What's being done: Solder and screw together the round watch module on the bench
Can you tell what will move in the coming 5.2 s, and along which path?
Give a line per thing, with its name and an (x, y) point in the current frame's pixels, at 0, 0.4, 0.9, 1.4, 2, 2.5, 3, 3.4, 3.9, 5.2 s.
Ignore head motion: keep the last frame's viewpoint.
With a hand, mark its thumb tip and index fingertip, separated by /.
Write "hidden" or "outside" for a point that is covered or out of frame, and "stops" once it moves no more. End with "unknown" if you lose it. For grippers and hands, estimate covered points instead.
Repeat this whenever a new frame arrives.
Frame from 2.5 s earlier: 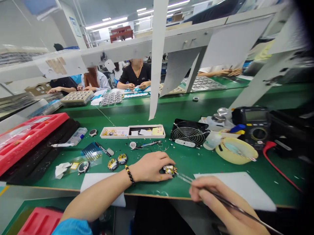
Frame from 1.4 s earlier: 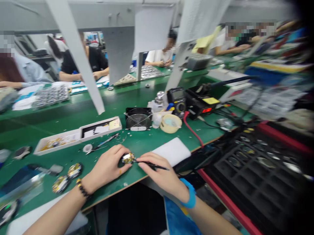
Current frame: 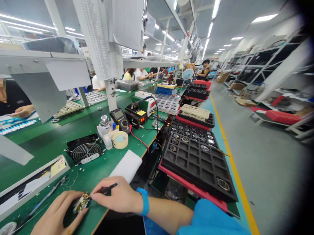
black metal tweezers: (104, 191) (106, 190) (107, 191) (105, 194) (109, 193) (110, 187) (110, 188) (110, 187) (110, 191) (110, 187)
left hand: (83, 208)/(83, 197) (86, 209)/(83, 196) (86, 207)/(85, 195) (86, 208)/(88, 198) (85, 209)/(84, 203) (85, 209)/(86, 198) (85, 209)/(84, 197) (85, 209)/(83, 198) (85, 209)/(86, 202) (85, 209)/(85, 206)
right hand: (92, 198)/(90, 196) (92, 197)/(91, 196) (92, 199)/(90, 200) (90, 203)/(89, 206) (92, 201)/(90, 207) (96, 193)/(95, 198) (96, 193)/(94, 198) (95, 193)/(93, 198) (93, 199)/(91, 204) (96, 192)/(94, 197)

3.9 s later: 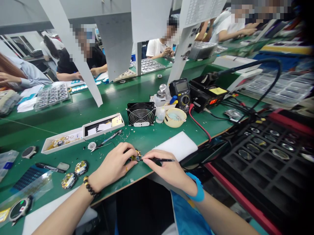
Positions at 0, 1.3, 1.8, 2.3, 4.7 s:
black metal tweezers: (159, 160) (161, 157) (162, 156) (163, 152) (162, 138)
blue soldering iron: (231, 70) (231, 70) (231, 70) (231, 70) (256, 64)
right hand: (145, 159)/(143, 161) (147, 154)/(145, 157) (148, 153)/(146, 156) (148, 150)/(147, 152) (262, 48)/(252, 58)

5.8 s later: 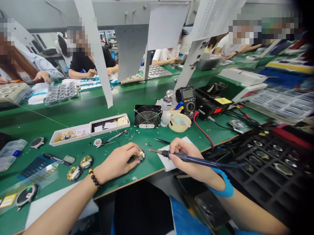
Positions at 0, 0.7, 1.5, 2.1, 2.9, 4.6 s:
blue soldering iron: (186, 158) (175, 159) (175, 159) (176, 160) (176, 161) hidden
left hand: (138, 160)/(140, 159) (138, 161)/(140, 159) (138, 161)/(139, 159) (138, 161)/(139, 159) (138, 161)/(139, 159) (141, 164)/(142, 148)
right hand: (168, 155)/(173, 155) (163, 158)/(166, 157) (164, 158)/(166, 157) (164, 159)/(165, 158) (164, 161)/(165, 159) unknown

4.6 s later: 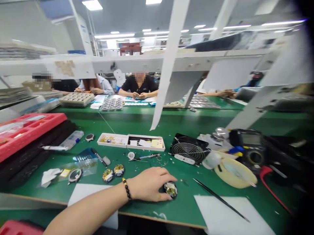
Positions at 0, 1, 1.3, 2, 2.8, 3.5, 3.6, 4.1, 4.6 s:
round watch module: (170, 190) (169, 190) (168, 191) (170, 190) (168, 184) (161, 154) (162, 153) (160, 153) (167, 176)
black metal tweezers: (221, 199) (221, 199) (221, 199) (220, 196) (204, 182) (179, 155) (179, 154) (178, 157) (176, 153)
left hand: (173, 203)/(178, 183) (170, 198)/(174, 185) (170, 202)/(172, 186) (166, 196)/(170, 185) (167, 191)/(173, 178) (159, 158)/(156, 142) (161, 158)/(159, 146) (160, 154)/(158, 147) (169, 174)/(171, 169)

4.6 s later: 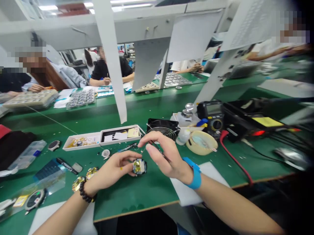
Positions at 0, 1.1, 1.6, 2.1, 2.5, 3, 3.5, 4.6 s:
round watch module: (139, 167) (146, 182) stops
black metal tweezers: (139, 145) (184, 167) stops
blue soldering iron: (297, 102) (297, 102) (288, 137) (270, 201) (205, 224) (197, 224) (197, 221) (198, 219)
left hand: (140, 165)/(144, 157) (147, 192)/(151, 178) (148, 194)/(152, 175) (147, 190)/(152, 176) (146, 189)/(152, 178) (146, 190)/(152, 179) (146, 189)/(151, 179) (146, 189)/(149, 178)
right hand: (148, 146)/(142, 145) outside/(299, 121) unknown

